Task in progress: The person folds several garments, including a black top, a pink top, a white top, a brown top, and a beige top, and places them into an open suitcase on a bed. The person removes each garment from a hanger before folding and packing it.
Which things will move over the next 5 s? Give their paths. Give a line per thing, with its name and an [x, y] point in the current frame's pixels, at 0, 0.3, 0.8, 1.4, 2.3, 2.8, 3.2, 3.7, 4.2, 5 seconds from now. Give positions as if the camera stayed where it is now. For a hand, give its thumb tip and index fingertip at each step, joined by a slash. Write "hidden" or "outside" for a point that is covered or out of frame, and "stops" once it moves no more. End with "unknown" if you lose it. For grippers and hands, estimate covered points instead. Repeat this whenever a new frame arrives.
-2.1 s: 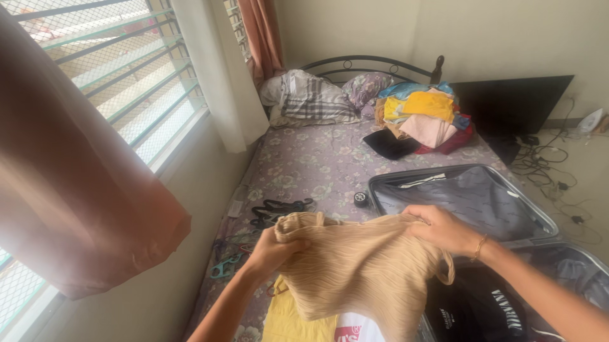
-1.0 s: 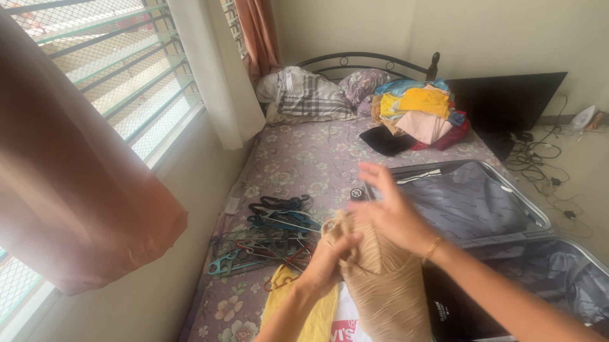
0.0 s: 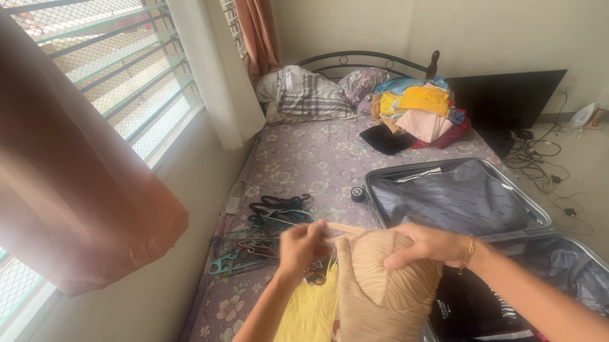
beige ribbed top: [383, 283] [385, 270] [415, 253] [454, 263] [530, 298] outside outside [573, 297] [520, 272] [508, 261]
left hand: [321, 224]/[321, 233] [352, 249]/[345, 224] [365, 246]/[360, 237] [402, 243]/[443, 247] [511, 256]/[542, 275] [565, 268]/[608, 285] [567, 288]/[605, 306] [541, 253]/[539, 271] [529, 262]/[489, 259] [515, 267]/[498, 240]
right hand: [386, 264]/[366, 252] [392, 253]/[374, 238] [428, 234]/[418, 215] [474, 257]/[451, 220] [574, 297]/[544, 265] outside outside outside/[588, 276] [539, 273]/[526, 271] [531, 274]/[535, 272]

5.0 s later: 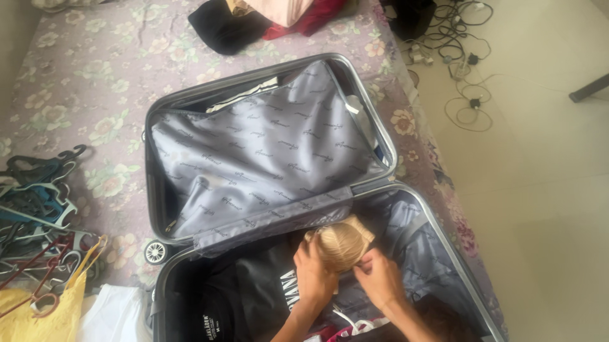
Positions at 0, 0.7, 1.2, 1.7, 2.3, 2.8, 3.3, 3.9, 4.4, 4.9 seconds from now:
beige ribbed top: [341, 243] [337, 239] [333, 244] [335, 253] [347, 263] stops
yellow strappy top: [43, 312] [43, 312] [43, 312] [43, 312] [43, 312] [43, 312] [43, 312] [43, 312] [43, 312] outside
red plastic hanger: [40, 283] [40, 283] [40, 283] [40, 283] [40, 283] [40, 283] [40, 283] [40, 283] [102, 270] [100, 264]
left hand: [331, 266]/[316, 230] [324, 267]/[329, 226] [341, 280]/[326, 234] [363, 315]/[337, 265] outside/[400, 306] outside/[216, 293] outside outside outside outside
right hand: [355, 268]/[363, 261] [355, 256]/[332, 225] [352, 276]/[342, 229] [386, 296]/[385, 277] [519, 268]/[535, 235] [351, 331]/[342, 276] outside outside [119, 281]/[117, 278] [123, 266]/[132, 267]

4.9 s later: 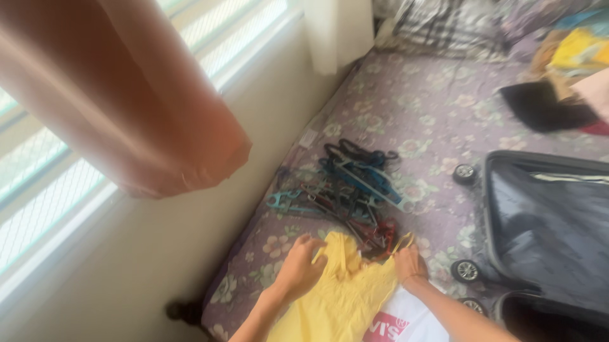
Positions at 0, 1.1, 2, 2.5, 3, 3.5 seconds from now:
yellow strappy top: [338, 294] outside [359, 322] outside outside outside
red plastic hanger: [379, 242] [386, 280] [323, 161] [315, 185] [349, 228] [375, 296]
left hand: [323, 257]/[324, 244] [379, 273]/[371, 219] [346, 223]/[359, 235] [316, 244]/[326, 248] [322, 273]/[326, 270] [342, 306]/[346, 292]
right hand: [397, 254]/[399, 258] [460, 234]/[448, 194] [370, 290]/[377, 260] [369, 283]/[366, 269] [399, 339]/[394, 339] outside

